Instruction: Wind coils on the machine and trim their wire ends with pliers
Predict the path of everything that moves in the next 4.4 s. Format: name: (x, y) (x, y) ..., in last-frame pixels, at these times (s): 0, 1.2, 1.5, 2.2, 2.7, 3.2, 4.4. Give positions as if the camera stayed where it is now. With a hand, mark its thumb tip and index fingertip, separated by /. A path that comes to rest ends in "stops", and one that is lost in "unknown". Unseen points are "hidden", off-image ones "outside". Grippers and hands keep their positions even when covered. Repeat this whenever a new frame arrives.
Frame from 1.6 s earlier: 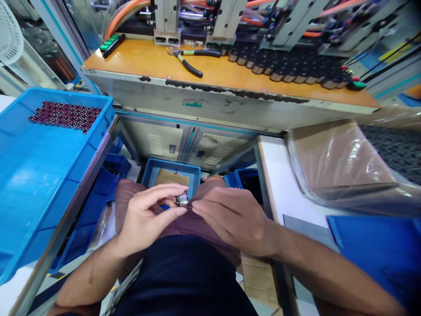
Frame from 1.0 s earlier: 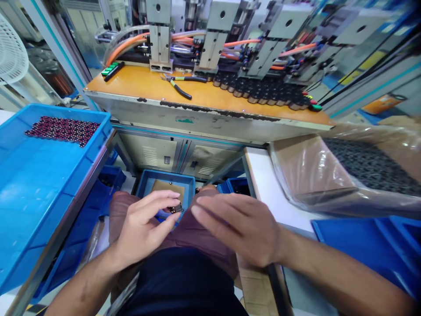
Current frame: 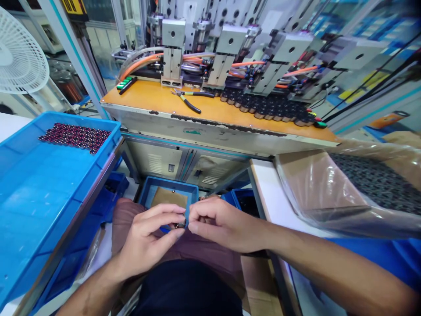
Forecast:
small wound coil in metal housing: (180, 225) (153, 209) (158, 208) (161, 208) (162, 208) (162, 212) (164, 217)
pliers with green and black handles: (189, 99) (201, 123) (218, 216) (190, 238) (191, 239) (195, 233) (194, 240)
left hand: (181, 231)/(187, 222) (151, 218)/(153, 211) (158, 218)/(161, 212) (161, 220)/(165, 212) (163, 219)/(166, 213) (162, 226)/(154, 214) (161, 231)/(152, 207)
right hand: (189, 226)/(197, 236) (206, 137)/(200, 121) (212, 233)/(203, 205) (195, 269)/(178, 226) (196, 263)/(177, 230) (198, 256)/(184, 223) (203, 271)/(183, 230)

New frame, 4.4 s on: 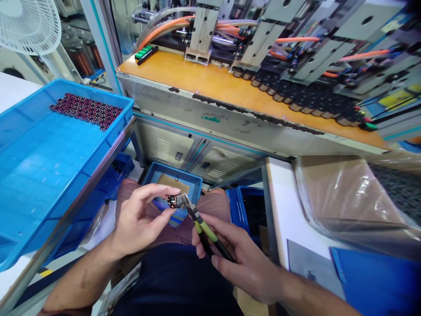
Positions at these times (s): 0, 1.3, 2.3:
small wound coil in metal housing: (175, 201) (172, 199) (48, 161)
pliers with green and black handles: (203, 227) (203, 221) (181, 75)
left hand: (170, 214)/(165, 188) (168, 210)/(163, 180) (62, 163)/(61, 158)
right hand: (210, 258)/(194, 216) (202, 247)/(194, 231) (180, 81)/(185, 70)

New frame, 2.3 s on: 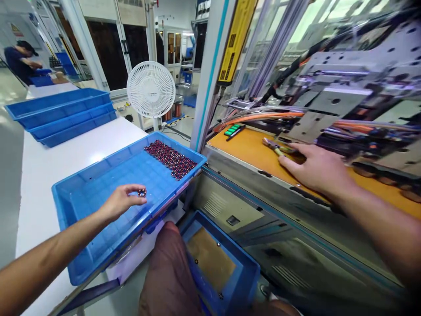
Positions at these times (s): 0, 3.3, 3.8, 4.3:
pliers with green and black handles: (282, 151) (359, 140) stops

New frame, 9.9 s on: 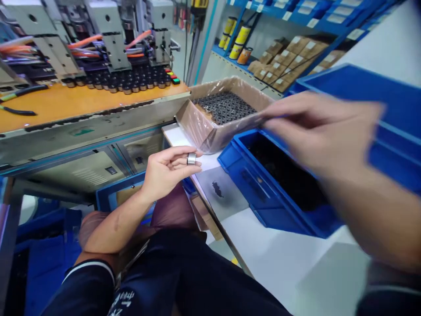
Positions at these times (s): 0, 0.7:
silver cylindrical metal housing: (191, 159) (210, 163)
left hand: (202, 172)/(197, 150) (219, 179)/(215, 154)
right hand: (252, 134)/(247, 135) (222, 169)/(217, 163)

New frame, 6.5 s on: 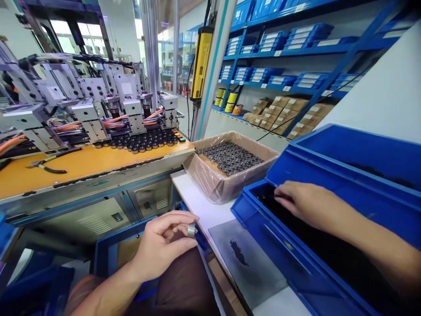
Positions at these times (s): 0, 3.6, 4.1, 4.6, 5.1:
silver cylindrical metal housing: (191, 231) (192, 238) (205, 231) (222, 233) (223, 235)
small black plastic bobbin: hidden hidden (248, 212) (231, 233) (233, 237)
left hand: (196, 242)/(196, 222) (206, 257)/(202, 230) (217, 247)/(211, 223) (232, 250)/(229, 223) (235, 254)/(232, 225)

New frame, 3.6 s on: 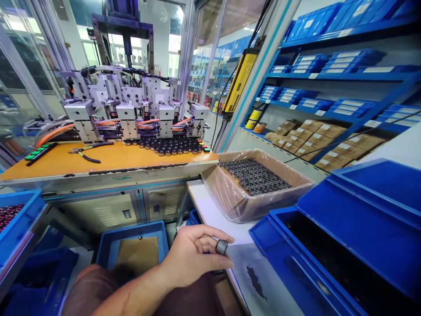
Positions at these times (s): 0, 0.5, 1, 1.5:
silver cylindrical metal housing: (222, 248) (235, 244) (254, 251) (255, 253)
small black plastic bobbin: hidden (289, 234) (266, 253) (269, 257)
left hand: (240, 271)/(231, 242) (250, 264)/(242, 237) (264, 271)/(264, 242) (267, 277)/(268, 244)

